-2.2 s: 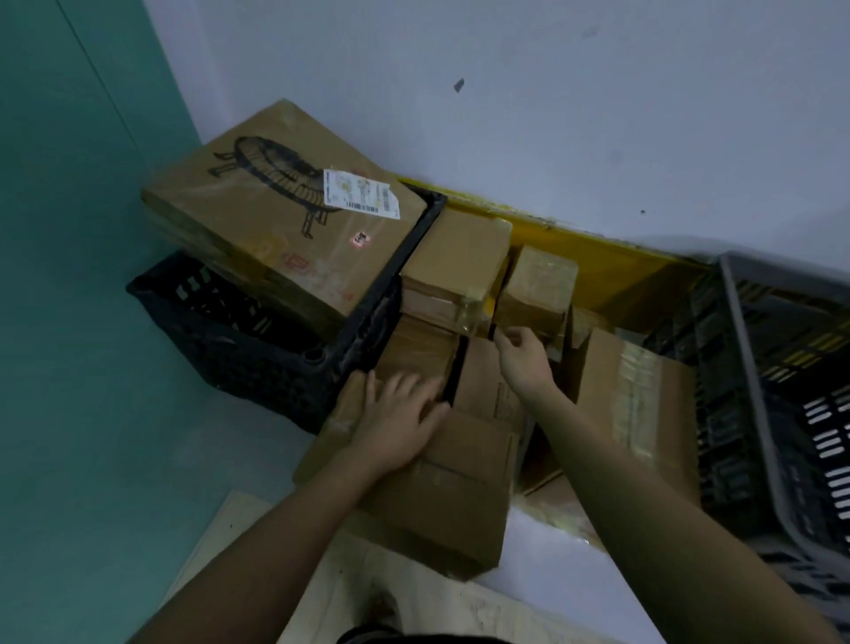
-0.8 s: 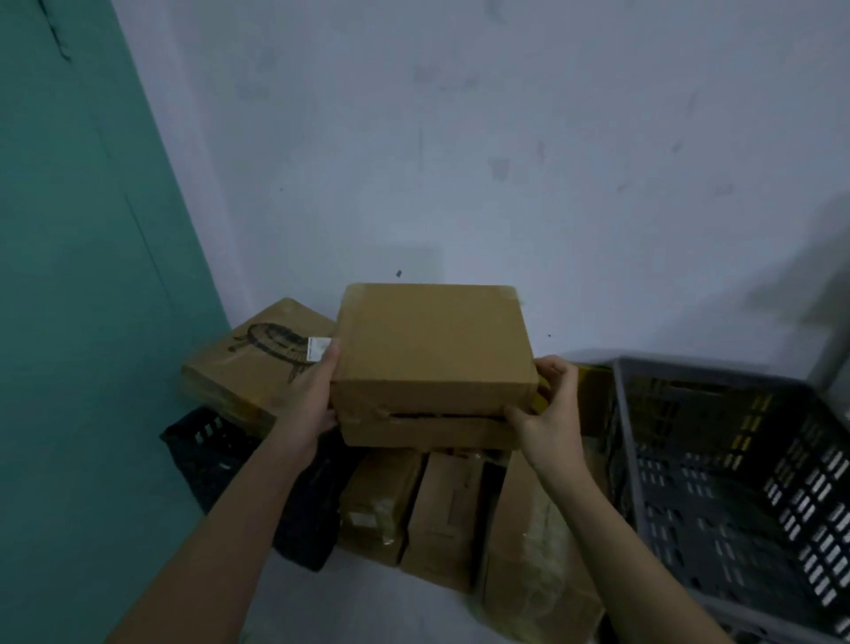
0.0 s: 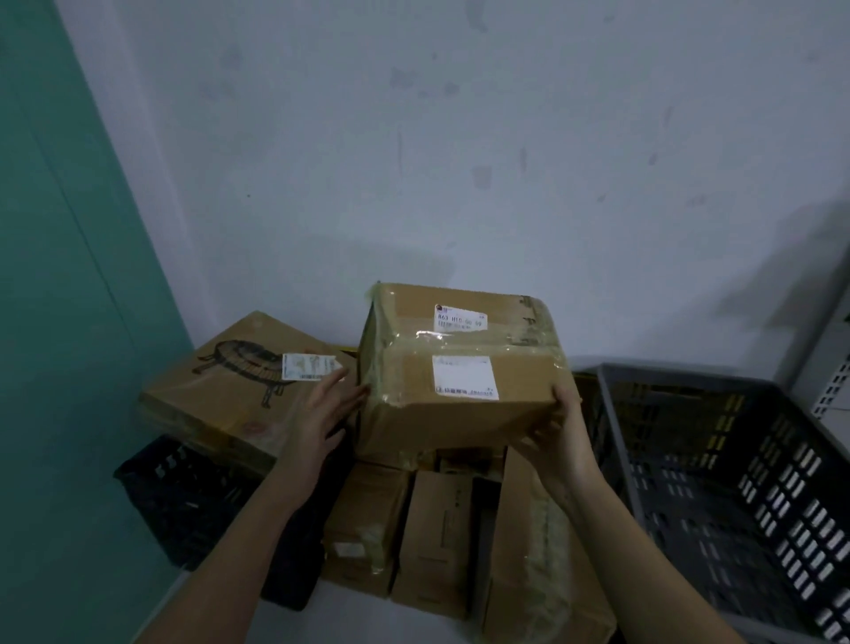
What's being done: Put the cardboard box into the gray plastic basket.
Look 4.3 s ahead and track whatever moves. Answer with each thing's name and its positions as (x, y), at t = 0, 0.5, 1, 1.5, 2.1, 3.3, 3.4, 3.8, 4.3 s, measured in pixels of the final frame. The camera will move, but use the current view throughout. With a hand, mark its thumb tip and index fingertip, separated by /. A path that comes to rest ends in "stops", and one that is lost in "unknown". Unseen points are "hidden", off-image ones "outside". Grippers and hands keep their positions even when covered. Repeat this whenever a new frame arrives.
clear-taped cardboard box with two white labels: (460, 365) (443, 369) (453, 345) (447, 339) (646, 319) (664, 448) (665, 449) (665, 448) (672, 464)
left hand: (348, 386)/(352, 367) (374, 393)/(379, 387) (408, 396)/(382, 364) (413, 407)/(377, 367) (565, 446)/(548, 408) (632, 469)/(608, 414) (630, 468)/(608, 414) (631, 467)/(610, 412) (578, 437)/(558, 415)
right hand: (554, 381)/(550, 383) (525, 401)/(529, 400) (428, 395)/(463, 385) (434, 400)/(454, 385) (663, 358)/(678, 355) (691, 466)/(702, 469) (689, 466)/(703, 472) (686, 465)/(701, 471) (675, 405)/(679, 399)

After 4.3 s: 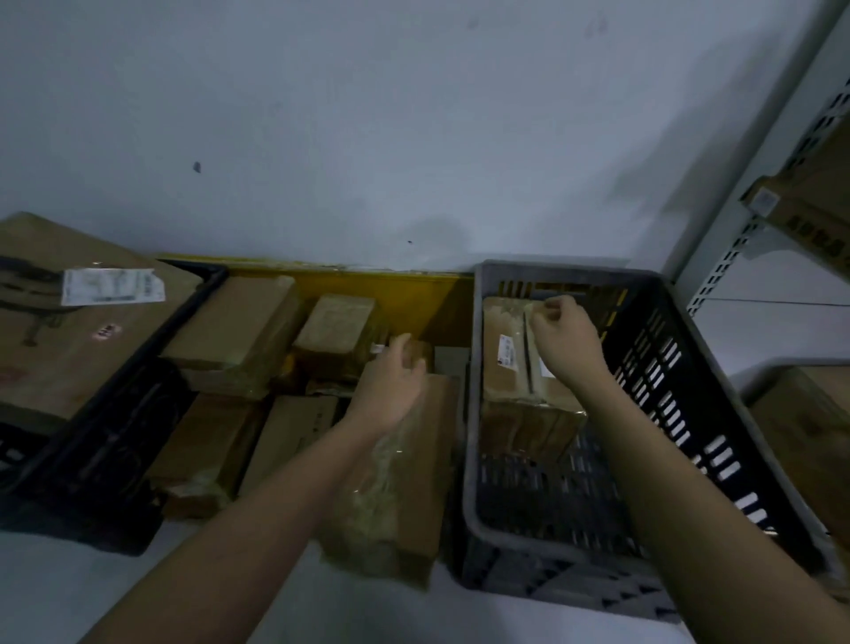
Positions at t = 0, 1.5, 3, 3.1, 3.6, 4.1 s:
large cardboard box with yellow tape and red print: (396, 475) (340, 418) (263, 337) (266, 343) (294, 365) (356, 329)
left hand: (424, 356)/(409, 330) (286, 423)/(287, 413) (189, 314)/(196, 319) (190, 326)/(198, 325) (207, 337)/(258, 347) (257, 309)/(284, 316)
right hand: (535, 311)/(545, 303) (459, 423)/(485, 373) (335, 371)/(329, 342) (339, 361)/(358, 317) (351, 371)/(350, 344) (426, 348)/(416, 341)

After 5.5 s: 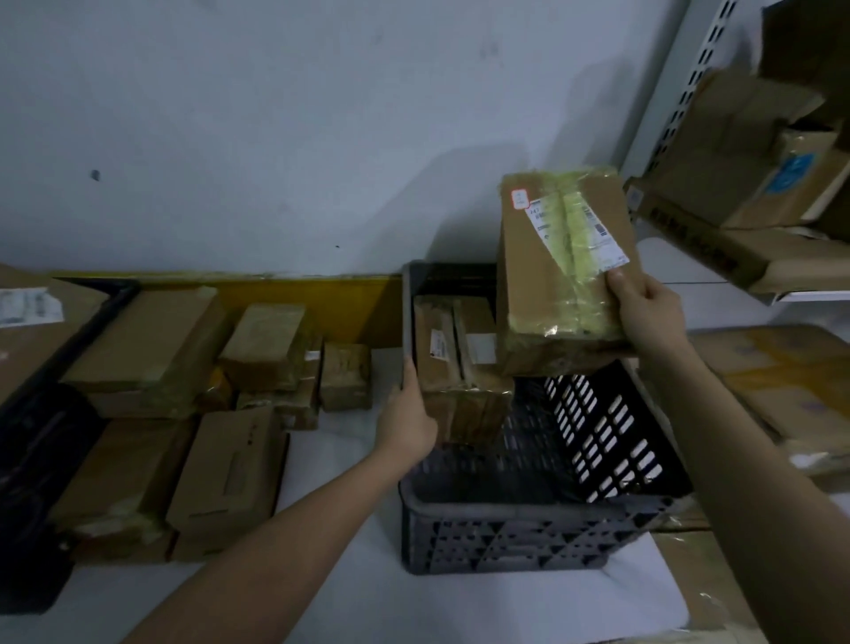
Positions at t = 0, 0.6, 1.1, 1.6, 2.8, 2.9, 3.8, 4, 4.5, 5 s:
large cardboard box with yellow tape and red print: (564, 272) (532, 282) (572, 384) (575, 427) (510, 456) stops
small cardboard box with label and one red sticker: (226, 469) (226, 469) (226, 469) (226, 469) (226, 469) (226, 469) (226, 469) (226, 469) (222, 466) (225, 417)
left hand: (426, 414)/(403, 348) (425, 415)/(402, 351) (412, 379)/(395, 361) (406, 383)/(397, 367) (407, 393)/(400, 376) (407, 394)/(400, 376) (323, 404)/(321, 386) (211, 458)/(200, 438) (189, 517)/(191, 495) (193, 444)/(198, 433)
right hand: (613, 266)/(615, 274) (571, 257)/(587, 259) (631, 331)/(621, 342) (605, 362)/(580, 350) (478, 449)/(479, 392) (491, 442)/(513, 382) (408, 344)/(407, 333) (285, 380)/(285, 377) (219, 480)/(244, 484) (221, 469)/(240, 426)

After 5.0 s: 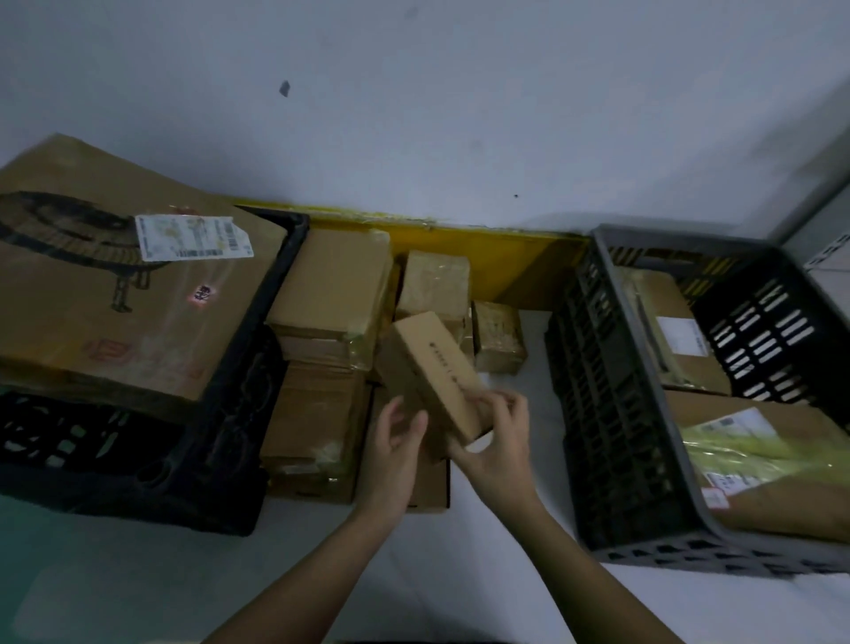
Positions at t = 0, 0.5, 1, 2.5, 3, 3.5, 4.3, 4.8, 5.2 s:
small cardboard box with label and one red sticker: (432, 380) (464, 348) (543, 317) (714, 342) (697, 357) (702, 360) (721, 364) stops
flat cardboard box with label and two red stickers: (425, 485) (425, 485) (425, 485) (425, 485) (425, 485) (425, 485) (425, 485) (416, 450) (416, 453)
left hand: (425, 409)/(410, 393) (462, 370)/(445, 345) (487, 323)/(503, 311) (653, 351)/(648, 297) (655, 352)/(646, 305) (655, 354)/(656, 321) (484, 382)/(469, 361) (395, 494)/(378, 467) (397, 505)/(381, 490)
right hand: (445, 436)/(465, 395) (505, 348)/(519, 319) (592, 329)/(589, 305) (747, 357)/(756, 351) (700, 387)/(688, 379) (713, 369)/(699, 367) (600, 287)/(588, 298) (452, 467)/(457, 469) (457, 504)/(450, 485)

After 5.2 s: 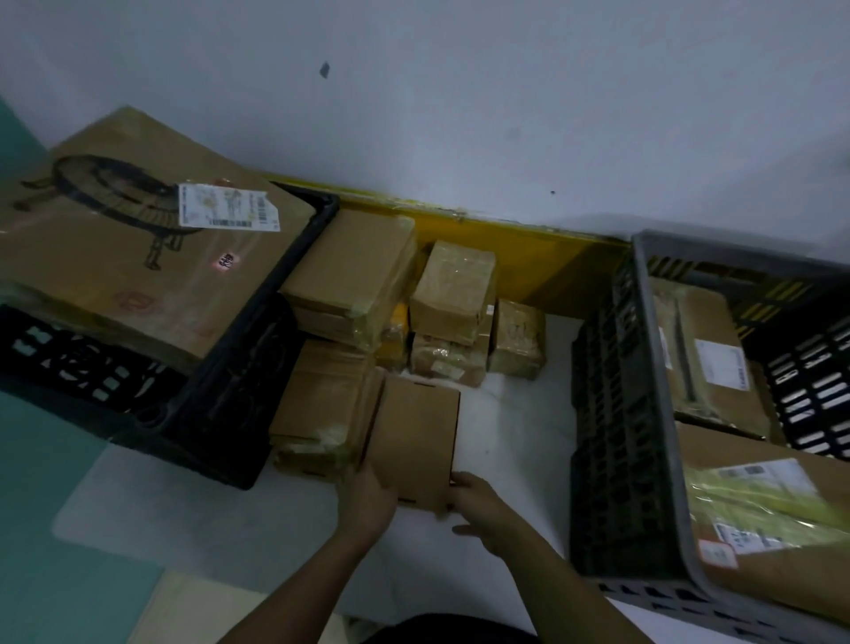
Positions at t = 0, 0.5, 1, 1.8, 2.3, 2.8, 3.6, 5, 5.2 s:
flat cardboard box with label and two red stickers: (412, 442) (435, 424) (417, 412) (437, 344) (574, 270) (788, 322) (788, 384) (788, 406) (788, 406)
left hand: (386, 489)/(375, 472) (430, 418)/(416, 408) (420, 411)/(414, 402) (410, 346)/(422, 334) (500, 275)/(524, 272) (733, 365)/(693, 309) (685, 386)/(681, 323) (573, 357)/(545, 319) (450, 369)/(420, 341)
right hand: (440, 500)/(440, 480) (453, 449)/(467, 429) (458, 414)/(453, 405) (500, 359)/(502, 346) (650, 312)/(654, 294) outside (843, 405)/(848, 404) (670, 300)/(655, 317) (530, 318)/(523, 334)

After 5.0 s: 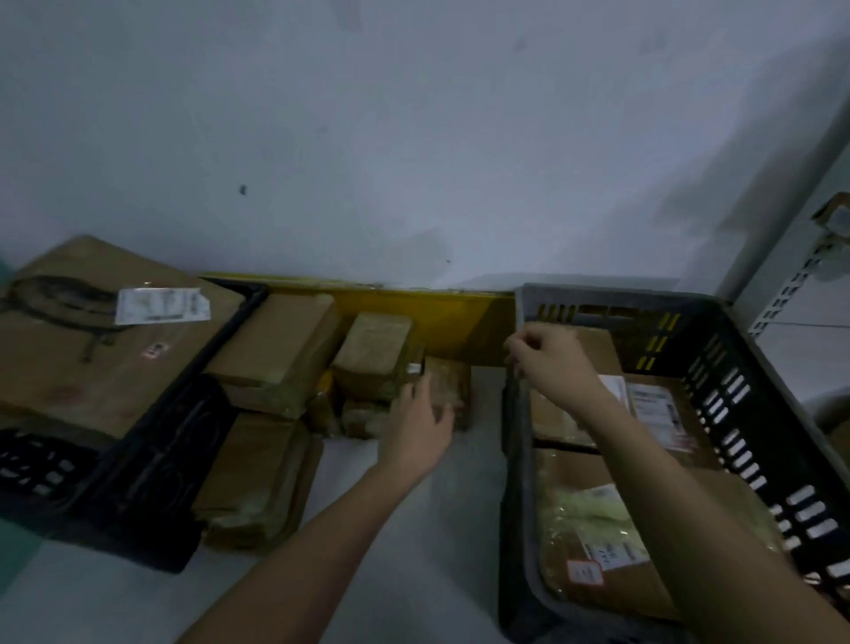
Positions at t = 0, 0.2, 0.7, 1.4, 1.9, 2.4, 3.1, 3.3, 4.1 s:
small taped cardboard box with large white label: (252, 474) (252, 474) (267, 468) (292, 481) (343, 431) (374, 418) (413, 369) (455, 332) (691, 377)
left hand: (450, 400)/(430, 369) (348, 424)/(327, 402) (260, 492)/(202, 462) (214, 492)/(237, 487) (281, 436)/(277, 425) (301, 396)/(328, 406) (320, 372)/(310, 359) (389, 367)/(383, 344) (546, 422)/(525, 356)
right hand: (513, 341)/(505, 356) (403, 369)/(397, 384) (289, 494)/(308, 477) (303, 451)/(296, 473) (330, 427)/(353, 418) (380, 407)/(390, 392) (430, 375)/(443, 371) (477, 346)/(488, 342) (737, 376)/(757, 380)

